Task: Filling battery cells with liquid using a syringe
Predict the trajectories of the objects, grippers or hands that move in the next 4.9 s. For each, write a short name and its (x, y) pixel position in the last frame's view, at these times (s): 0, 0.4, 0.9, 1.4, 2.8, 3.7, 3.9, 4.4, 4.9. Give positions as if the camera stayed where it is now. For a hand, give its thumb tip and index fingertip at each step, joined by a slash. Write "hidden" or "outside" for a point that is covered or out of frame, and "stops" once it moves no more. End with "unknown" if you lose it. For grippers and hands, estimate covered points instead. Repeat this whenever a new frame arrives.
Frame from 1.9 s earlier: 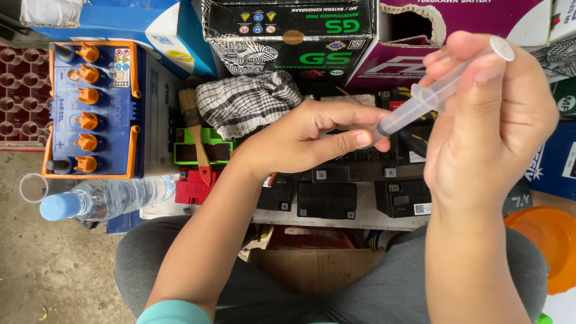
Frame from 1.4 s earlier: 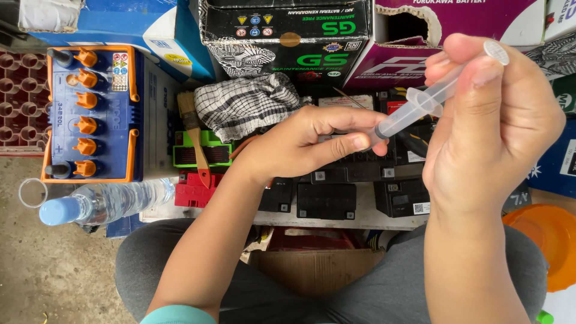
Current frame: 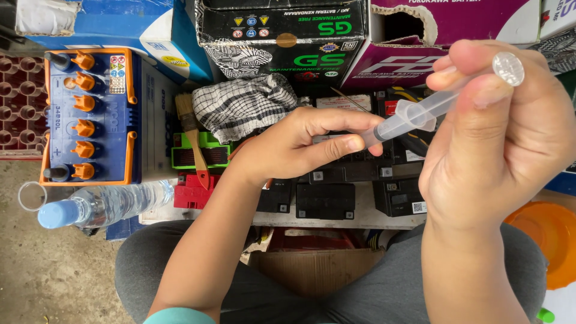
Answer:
clear plastic syringe with needle: (416, 114) (415, 113) (416, 116) (435, 122) (416, 111) (417, 112) (417, 112) (434, 111) (443, 113)
left hand: (359, 144)/(387, 128) (356, 144)/(386, 129) (357, 148)/(384, 134) (373, 152)/(403, 132) (365, 145)/(390, 130) (366, 147)/(387, 140) (367, 147)/(388, 138) (373, 146)/(399, 126) (380, 148)/(407, 128)
right hand: (490, 79)/(463, 59) (495, 75)/(461, 51) (493, 75)/(458, 55) (529, 88)/(493, 64) (479, 66)/(445, 54) (485, 65)/(459, 51) (490, 65)/(464, 48) (530, 62)/(491, 42) (543, 65)/(509, 41)

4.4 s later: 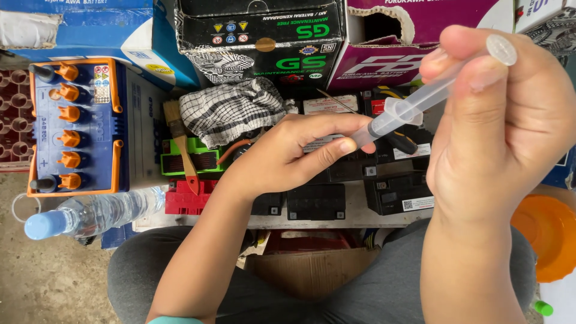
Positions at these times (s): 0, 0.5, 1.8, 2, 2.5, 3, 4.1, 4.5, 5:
clear plastic syringe with needle: (405, 111) (413, 112) (419, 113) (419, 114) (414, 113) (421, 115) (418, 119) (416, 121) (424, 123)
left hand: (350, 146)/(375, 125) (355, 148)/(383, 127) (359, 151)/(383, 132) (358, 152)/(382, 131) (353, 149)/(376, 128) (356, 147)/(379, 124) (353, 147)/(376, 127) (348, 150)/(374, 131) (355, 157)/(379, 135)
right hand: (488, 60)/(455, 41) (499, 62)/(471, 39) (516, 59)/(481, 40) (521, 61)/(491, 40) (529, 62)/(497, 35) (544, 73)/(505, 46) (539, 87)/(512, 89) (539, 80)/(511, 86) (546, 73)/(521, 85)

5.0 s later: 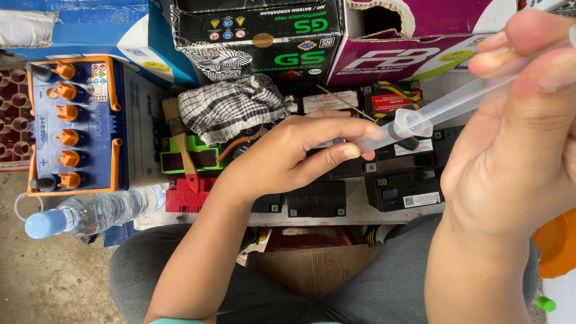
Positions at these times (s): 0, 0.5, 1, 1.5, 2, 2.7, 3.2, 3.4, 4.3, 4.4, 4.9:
clear plastic syringe with needle: (423, 119) (425, 121) (444, 120) (513, 102) (493, 97) (504, 87) (499, 93) (502, 91) (489, 98) (489, 99) (485, 104)
small black battery with white QR label and open cells: (342, 167) (342, 167) (342, 167) (342, 167) (338, 156) (336, 154) stops
left hand: (354, 154)/(379, 131) (359, 153)/(384, 132) (363, 156)/(385, 124) (321, 207)/(298, 116) (322, 194)/(308, 135) stops
right hand: (549, 65)/(523, 79) (569, 72)/(523, 34) (390, 138)/(381, 91) (478, 101)/(479, 86) (448, 106)/(455, 113) (489, 94)/(486, 79) (476, 97)/(483, 85) (480, 94)/(486, 84) (485, 94)/(476, 98) (483, 95)/(480, 95) (473, 102)/(476, 99)

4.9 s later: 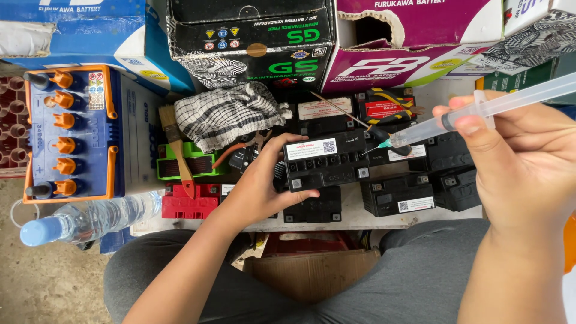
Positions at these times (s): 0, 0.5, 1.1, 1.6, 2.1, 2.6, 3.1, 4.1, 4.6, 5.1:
clear plastic syringe with needle: (472, 112) (467, 113) (458, 116) (437, 122) (422, 126) (452, 119) (447, 113) (407, 109) (408, 105) (413, 104)
right hand: (461, 110)/(464, 107) (456, 109)/(459, 108) (446, 113)/(571, 52) (430, 122)/(523, 70) (426, 123)/(470, 98) (501, 103)/(540, 65) (515, 88)/(484, 61) (448, 87)/(413, 93) (452, 83)/(412, 93) (467, 83)/(411, 95)

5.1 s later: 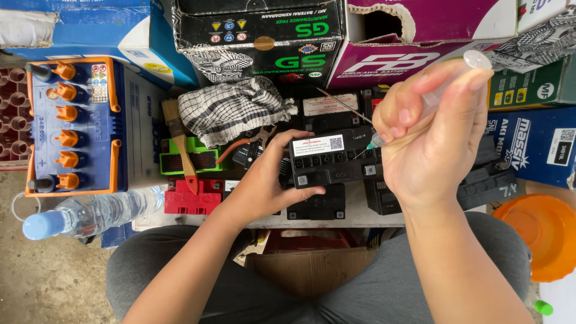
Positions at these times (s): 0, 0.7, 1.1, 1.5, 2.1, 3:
clear plastic syringe with needle: (426, 102) (440, 104) (443, 104) (448, 104) (431, 108) (426, 109)
right hand: (484, 80)/(423, 93) (509, 80)/(433, 98) (519, 80)/(433, 101) (530, 80)/(437, 96) (501, 81)/(420, 106) (497, 77)/(411, 116)

